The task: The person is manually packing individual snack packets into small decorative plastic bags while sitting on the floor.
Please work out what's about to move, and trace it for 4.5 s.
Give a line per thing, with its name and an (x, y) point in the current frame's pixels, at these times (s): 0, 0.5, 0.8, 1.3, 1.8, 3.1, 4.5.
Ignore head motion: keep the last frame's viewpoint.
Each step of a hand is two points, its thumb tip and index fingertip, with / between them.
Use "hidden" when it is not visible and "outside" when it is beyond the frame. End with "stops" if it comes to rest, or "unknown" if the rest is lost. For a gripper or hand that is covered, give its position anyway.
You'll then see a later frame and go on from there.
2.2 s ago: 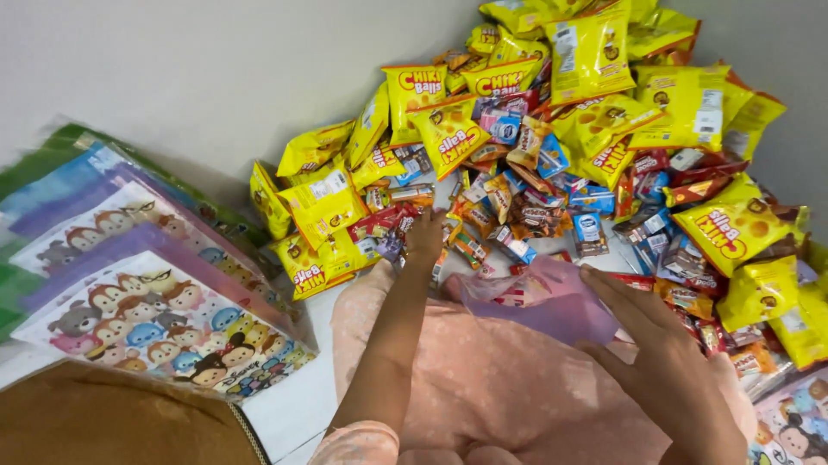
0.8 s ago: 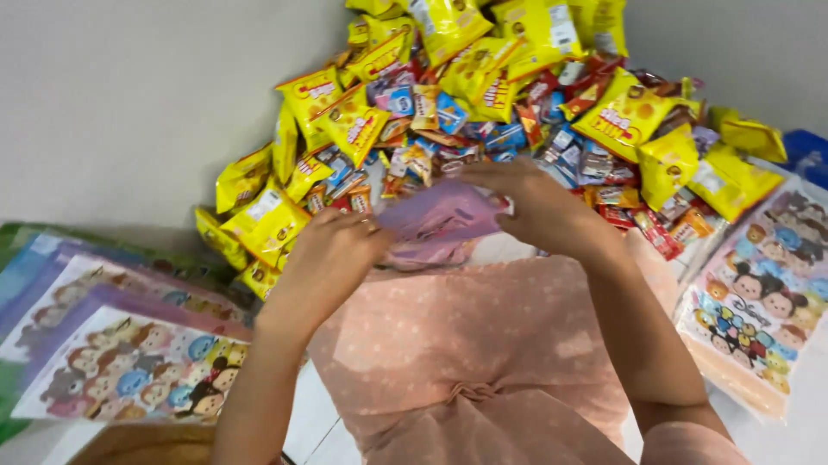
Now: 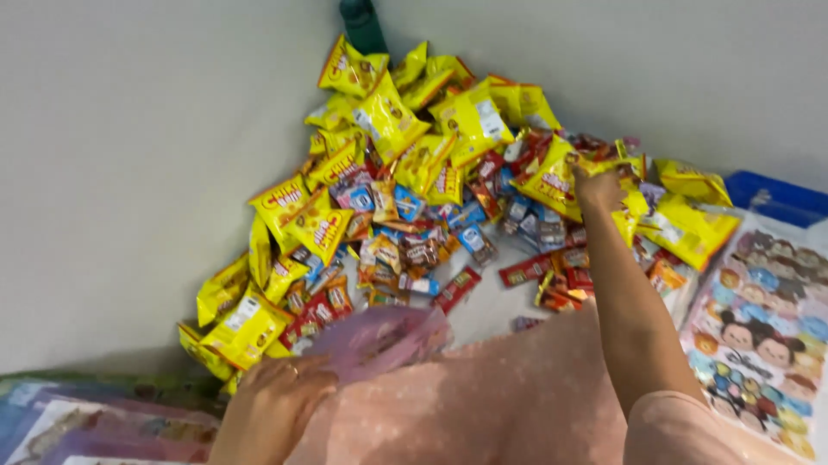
purple-pink cartoon gift bag: (378, 341) (365, 337) (367, 339) (361, 333) (338, 380) (377, 340) outside
yellow Chiki Balls packet: (564, 178) (560, 169) (560, 172) (503, 142) (377, 292) hidden hidden
left hand: (329, 392)/(334, 385) (315, 378)/(325, 378) (314, 389)/(322, 381) (315, 397)/(325, 379) (310, 393)/(307, 387) (390, 329)/(368, 282) outside
right hand: (575, 163)/(615, 177) (539, 165)/(566, 143) (563, 163)/(614, 174) (526, 151)/(524, 129) (411, 307)/(397, 264) (420, 289)/(409, 262) (409, 378)/(430, 371)

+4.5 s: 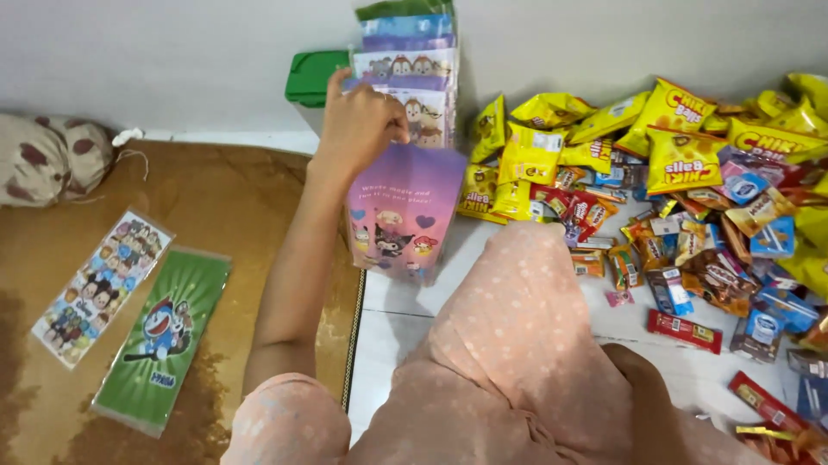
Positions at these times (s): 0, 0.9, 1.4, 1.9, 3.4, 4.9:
purple-pink cartoon gift bag: (401, 213) (397, 208) (393, 204) (400, 190) stops
white Disney Tsum Tsum gift bag: outside outside outside outside outside (688, 280)
left hand: (409, 127)/(404, 133) (434, 141)/(432, 143) (427, 139)/(421, 106) (607, 207)/(624, 164) (602, 292)/(616, 279) (628, 260)/(635, 267)
right hand: (571, 331)/(577, 345) (609, 354)/(608, 353) (605, 344)/(608, 346) (747, 353)/(745, 366) outside (675, 364)/(728, 308)

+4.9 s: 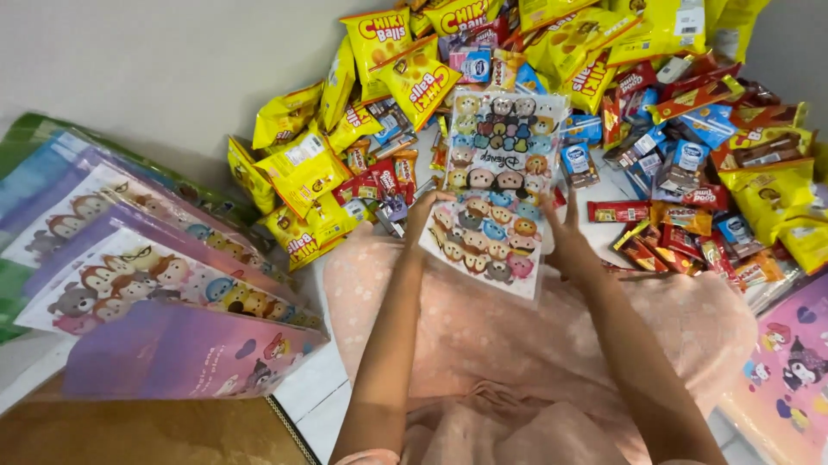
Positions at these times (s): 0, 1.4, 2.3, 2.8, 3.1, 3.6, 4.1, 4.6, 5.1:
white Disney Tsum Tsum gift bag: (498, 187) (503, 175) (507, 151) (495, 180) (496, 178) (500, 167) (511, 164) (517, 159) (507, 167)
blue and brown milk snack packet: hidden hidden hidden (595, 199) (504, 254) (496, 242) (512, 230) (524, 231) (522, 233)
red Good Time cookie packet: (618, 211) (618, 211) (618, 211) (618, 211) (618, 211) (618, 211) (618, 211) (622, 207) (599, 194)
left hand: (447, 206)/(457, 208) (462, 245)/(465, 244) (437, 224)/(450, 211) (456, 238)/(477, 225) (469, 240)/(487, 227) (477, 233)/(496, 211) (470, 225)/(492, 210) (475, 227)/(496, 205) (474, 230)/(495, 204)
right hand: (541, 261)/(536, 192) (511, 242)/(521, 226) (523, 197)/(540, 189) (594, 220)/(626, 203) (520, 260)/(518, 240) (508, 249)/(503, 234) (528, 237)/(520, 215) (594, 213)/(602, 180) (601, 186)/(613, 189)

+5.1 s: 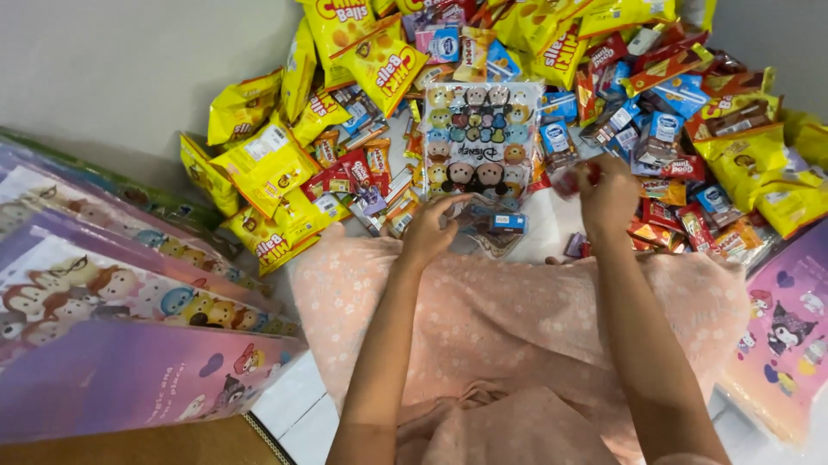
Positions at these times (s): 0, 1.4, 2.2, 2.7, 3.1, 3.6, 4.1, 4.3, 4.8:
red Good Time cookie packet: (576, 178) (481, 221) (481, 232) hidden hidden hidden hidden hidden hidden
orange and green snack packet: hidden (533, 157) (533, 195) (475, 225) (476, 224) (474, 225) hidden hidden hidden
red and gold wafer bar: hidden hidden hidden hidden hidden hidden (504, 235) (482, 236) (478, 227)
right hand: (578, 170)/(589, 172) (524, 166)/(543, 149) (560, 204)/(562, 201) (527, 220)/(525, 212) (616, 219)/(624, 205) (602, 194)/(601, 193) (520, 243)/(528, 227) (488, 245)/(490, 225) (535, 203)/(527, 191)

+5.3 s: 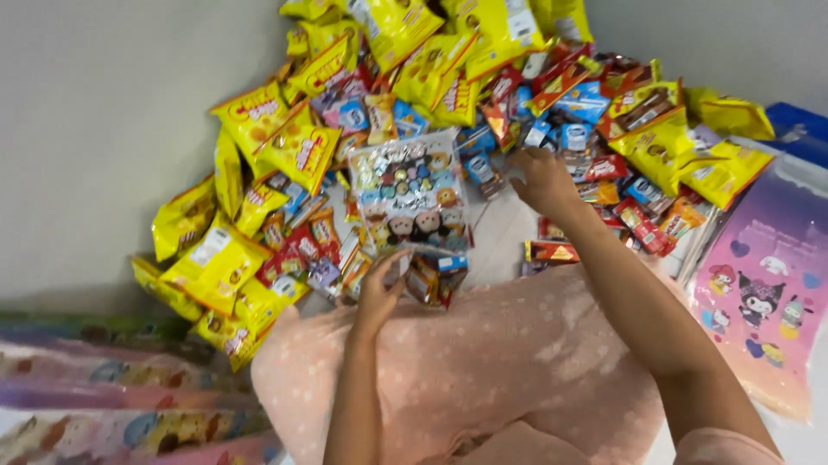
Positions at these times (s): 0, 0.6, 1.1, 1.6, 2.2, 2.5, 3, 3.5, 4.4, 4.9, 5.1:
left hand: (403, 281)/(410, 249) (405, 274)/(406, 246) (403, 280)/(404, 245) (407, 272)/(409, 242) (408, 272)/(411, 239) (406, 277)/(410, 239) (406, 274)/(410, 238) (399, 271)/(404, 238) (397, 297)/(408, 286) (396, 281)/(401, 278) (378, 275)/(380, 274)
right hand: (514, 179)/(509, 163) (603, 130)/(603, 132) (613, 134)/(622, 131) (556, 117)/(558, 114) (587, 128)/(589, 129) (584, 129)/(586, 127) (563, 128)/(557, 112) (509, 167)/(501, 156) (471, 277)/(461, 267) (470, 270)/(465, 267) (491, 251)/(493, 239)

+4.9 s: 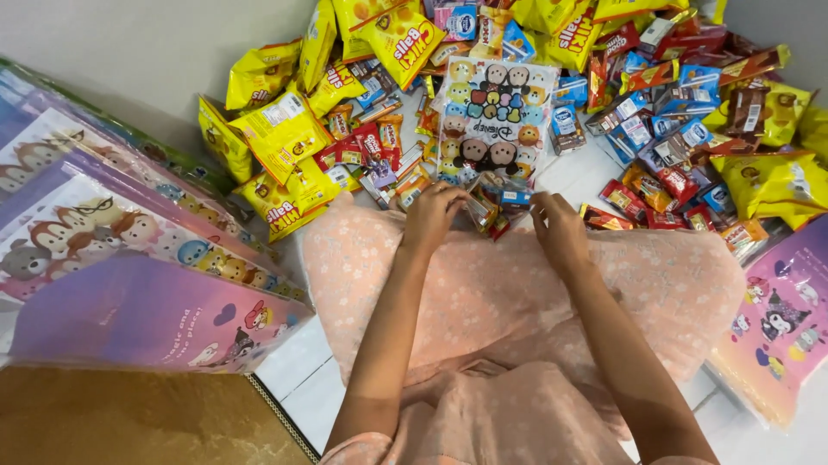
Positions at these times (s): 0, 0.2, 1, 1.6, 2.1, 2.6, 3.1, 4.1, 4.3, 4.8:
white Disney Tsum Tsum gift bag: (495, 133) (495, 133) (519, 153) (531, 170) (487, 146) (483, 92) (484, 111) (511, 100) (513, 118) (515, 134)
left hand: (462, 202)/(468, 200) (450, 188)/(454, 187) (449, 106)/(447, 109) (452, 81)/(453, 74) (455, 195)/(418, 138) (454, 172)/(444, 168) (453, 183)/(434, 176) (465, 184)/(458, 183) (467, 196)/(455, 191) (450, 196)/(440, 185)
right hand: (536, 212)/(533, 207) (559, 201)/(568, 189) (640, 111)/(657, 92) (713, 70)/(755, 58) (526, 206)/(565, 147) (506, 186)/(507, 182) (510, 216)/(511, 199) (502, 203)/(512, 191) (502, 210)/(511, 195) (519, 192)/(530, 182)

